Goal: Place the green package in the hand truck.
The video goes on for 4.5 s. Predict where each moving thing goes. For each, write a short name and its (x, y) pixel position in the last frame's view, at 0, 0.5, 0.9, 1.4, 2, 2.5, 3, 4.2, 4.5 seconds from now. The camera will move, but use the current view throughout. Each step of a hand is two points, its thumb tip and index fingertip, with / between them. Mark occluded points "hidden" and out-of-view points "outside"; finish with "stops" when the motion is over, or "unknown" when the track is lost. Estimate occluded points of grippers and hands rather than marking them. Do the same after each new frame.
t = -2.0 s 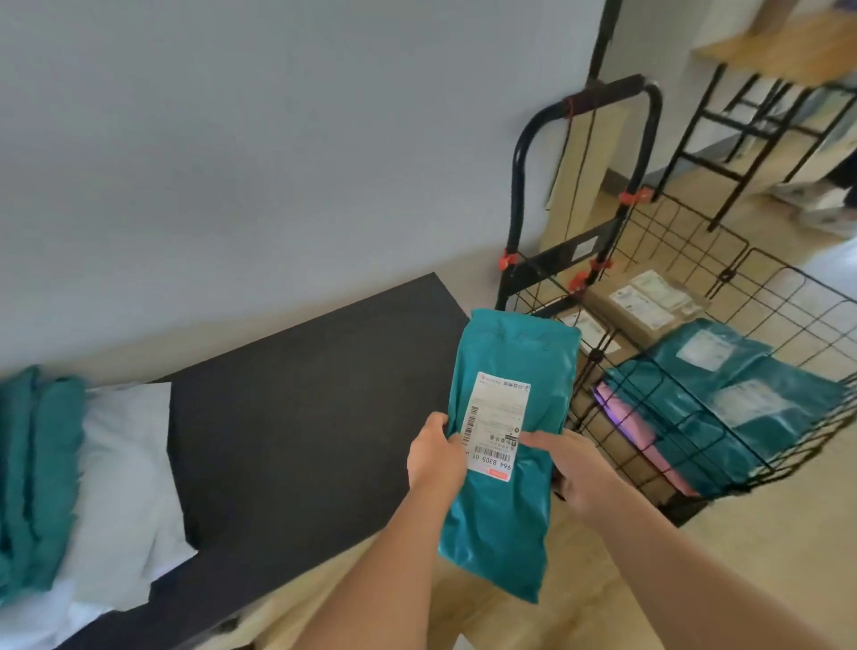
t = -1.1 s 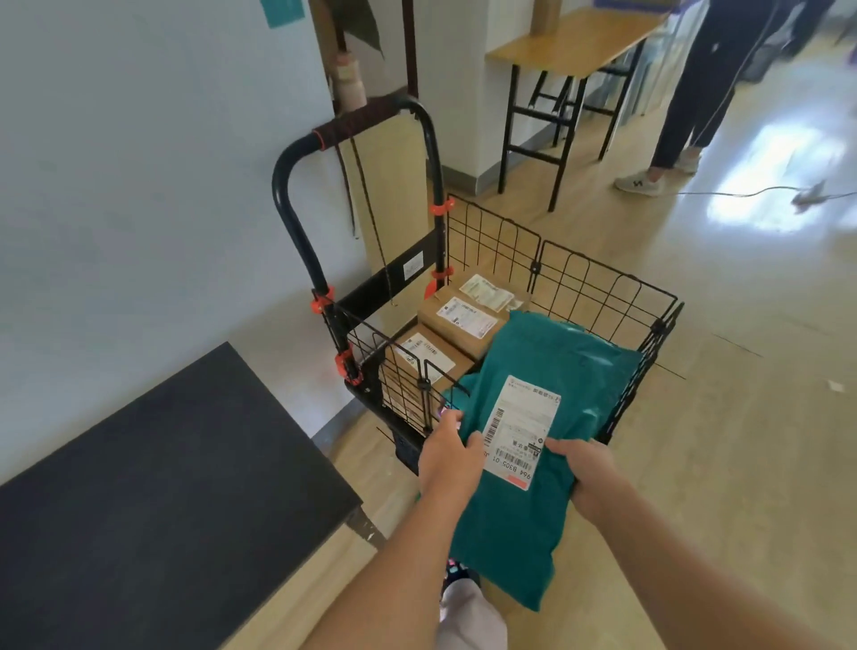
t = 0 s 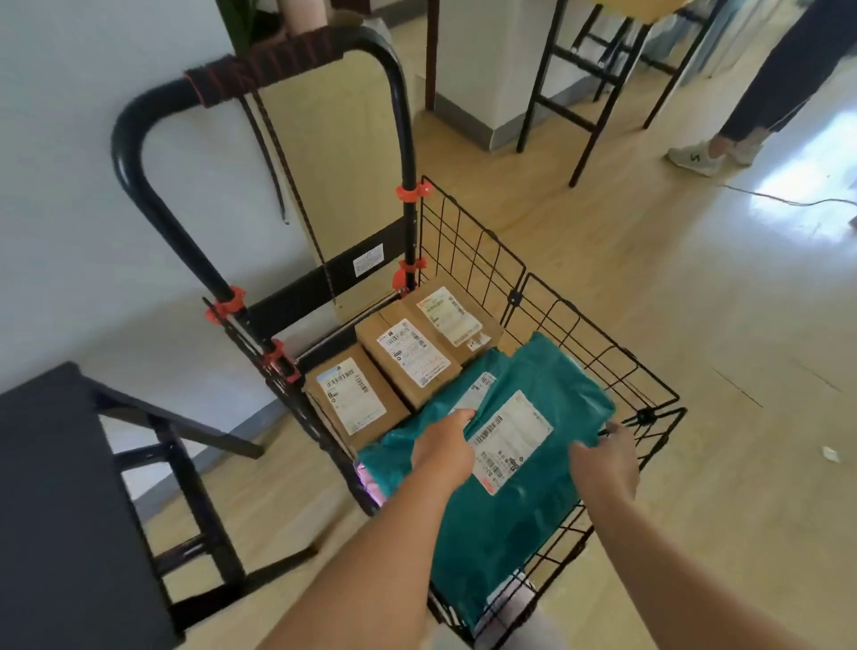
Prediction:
green mailer with red-marked label: (516, 462) (524, 483) (512, 484) (496, 502) stops
left hand: (456, 442)/(474, 408) (480, 496)/(474, 439) (487, 565)/(471, 479) (463, 538)/(444, 494) outside/(293, 627) outside outside unknown
right hand: (578, 446)/(599, 425) (569, 498)/(522, 470) (557, 494)/(530, 483) (523, 475)/(512, 476) (388, 582)/(381, 566) outside outside outside outside

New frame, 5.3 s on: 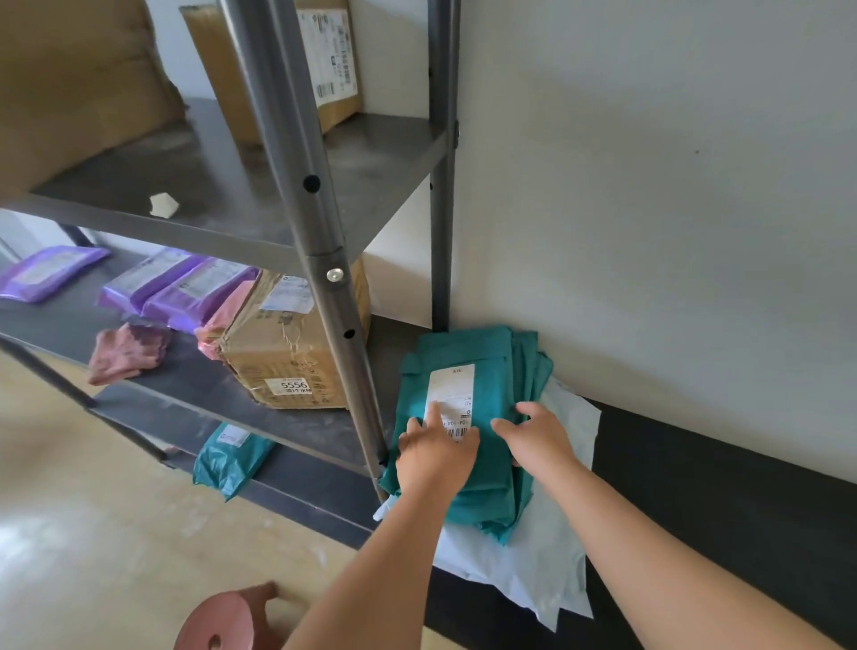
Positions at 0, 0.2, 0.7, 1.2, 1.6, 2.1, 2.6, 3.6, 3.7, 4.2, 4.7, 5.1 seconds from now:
small flat green mailer: (462, 399) (464, 403) (509, 417) (729, 514) outside outside outside outside outside outside outside outside
left hand: (473, 424)/(441, 407) (478, 430)/(435, 400) (496, 425)/(456, 392) (703, 489)/(652, 435) outside outside outside outside outside outside outside outside
right hand: (493, 417)/(516, 400) (492, 418)/(511, 399) (555, 435)/(547, 428) (830, 579)/(806, 560) outside unknown

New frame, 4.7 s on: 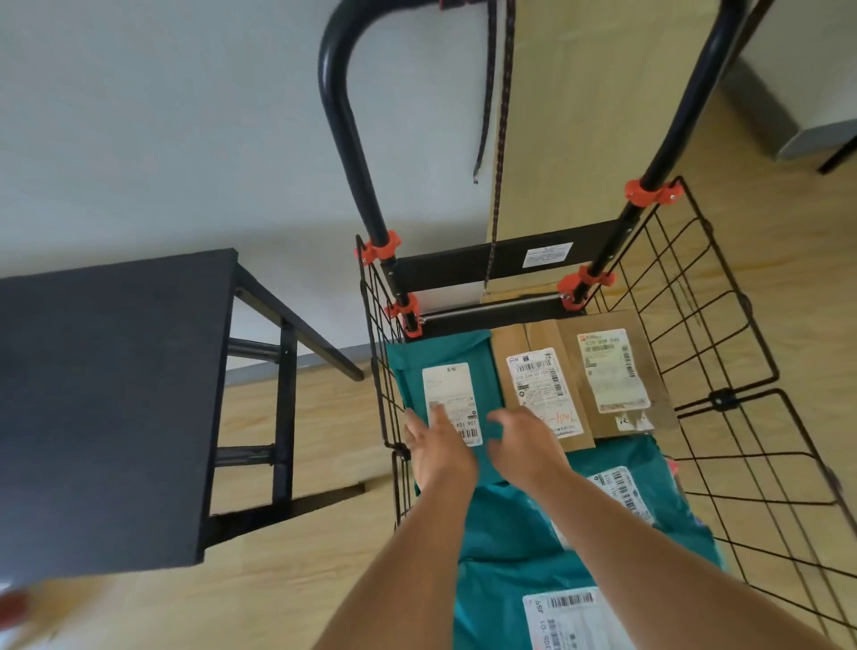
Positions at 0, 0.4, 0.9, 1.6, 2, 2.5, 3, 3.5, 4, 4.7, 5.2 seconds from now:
left hand: (449, 451)/(436, 400) (447, 482)/(444, 415) (293, 592)/(300, 511) outside outside outside outside outside outside outside outside
right hand: (495, 435)/(489, 407) (495, 434)/(487, 405) (392, 548)/(383, 513) outside outside outside outside outside outside outside outside

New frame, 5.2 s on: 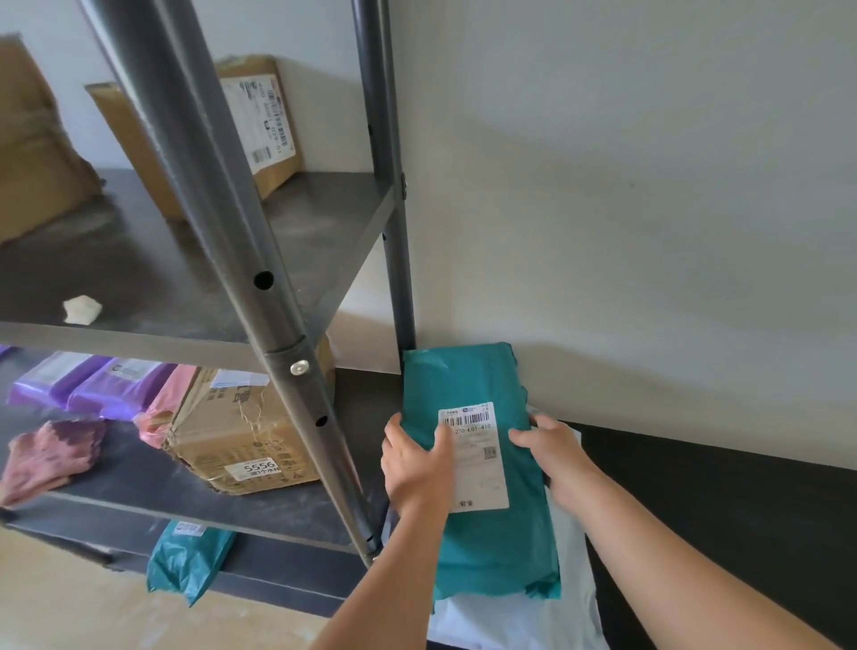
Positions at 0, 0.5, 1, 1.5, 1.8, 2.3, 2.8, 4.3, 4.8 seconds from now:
long green mailer with white label: (478, 462) (618, 491) outside outside outside outside outside outside outside
left hand: (439, 420)/(398, 415) (564, 426)/(553, 435) outside/(820, 599) outside outside outside outside outside outside
right hand: (511, 437)/(504, 423) (674, 460)/(664, 453) outside outside outside unknown

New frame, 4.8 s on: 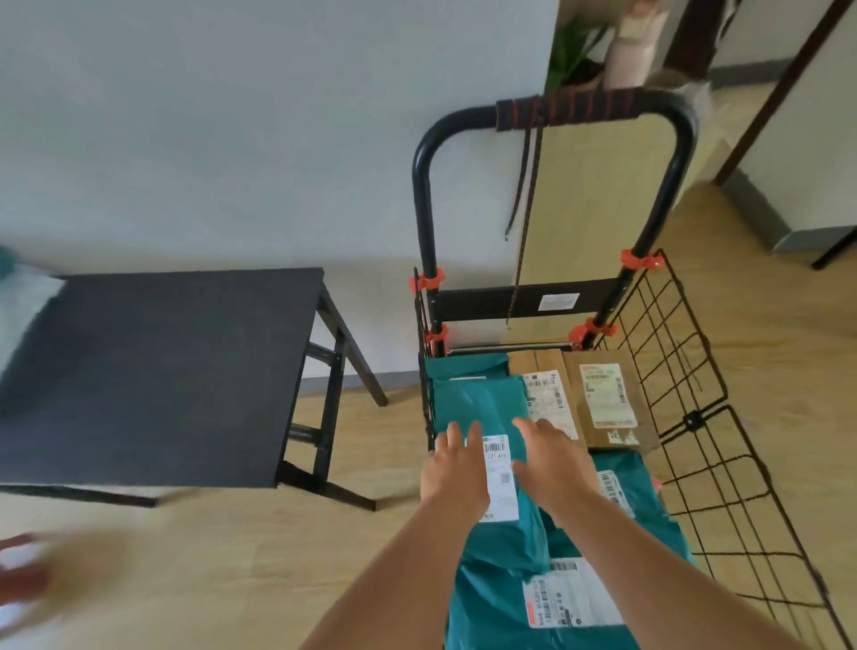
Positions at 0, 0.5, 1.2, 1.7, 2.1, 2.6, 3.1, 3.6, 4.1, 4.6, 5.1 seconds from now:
left hand: (466, 488)/(473, 413) (334, 517)/(339, 449) outside/(1, 641) outside outside outside outside outside outside outside outside
right hand: (517, 451)/(516, 414) (399, 481)/(388, 442) outside/(57, 609) outside outside outside outside outside outside outside outside

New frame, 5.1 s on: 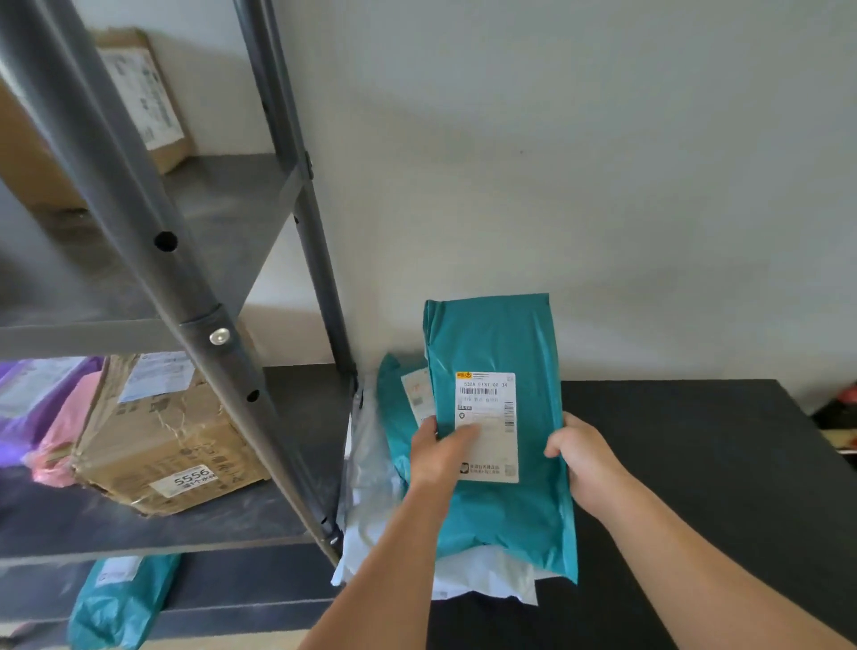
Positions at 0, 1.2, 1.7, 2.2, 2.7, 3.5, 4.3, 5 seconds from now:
green mailer with yellow-marked label: (498, 429) outside outside outside outside outside outside outside
left hand: (471, 428)/(465, 420) outside outside outside outside outside outside outside
right hand: (553, 461)/(528, 423) outside outside outside outside outside outside outside

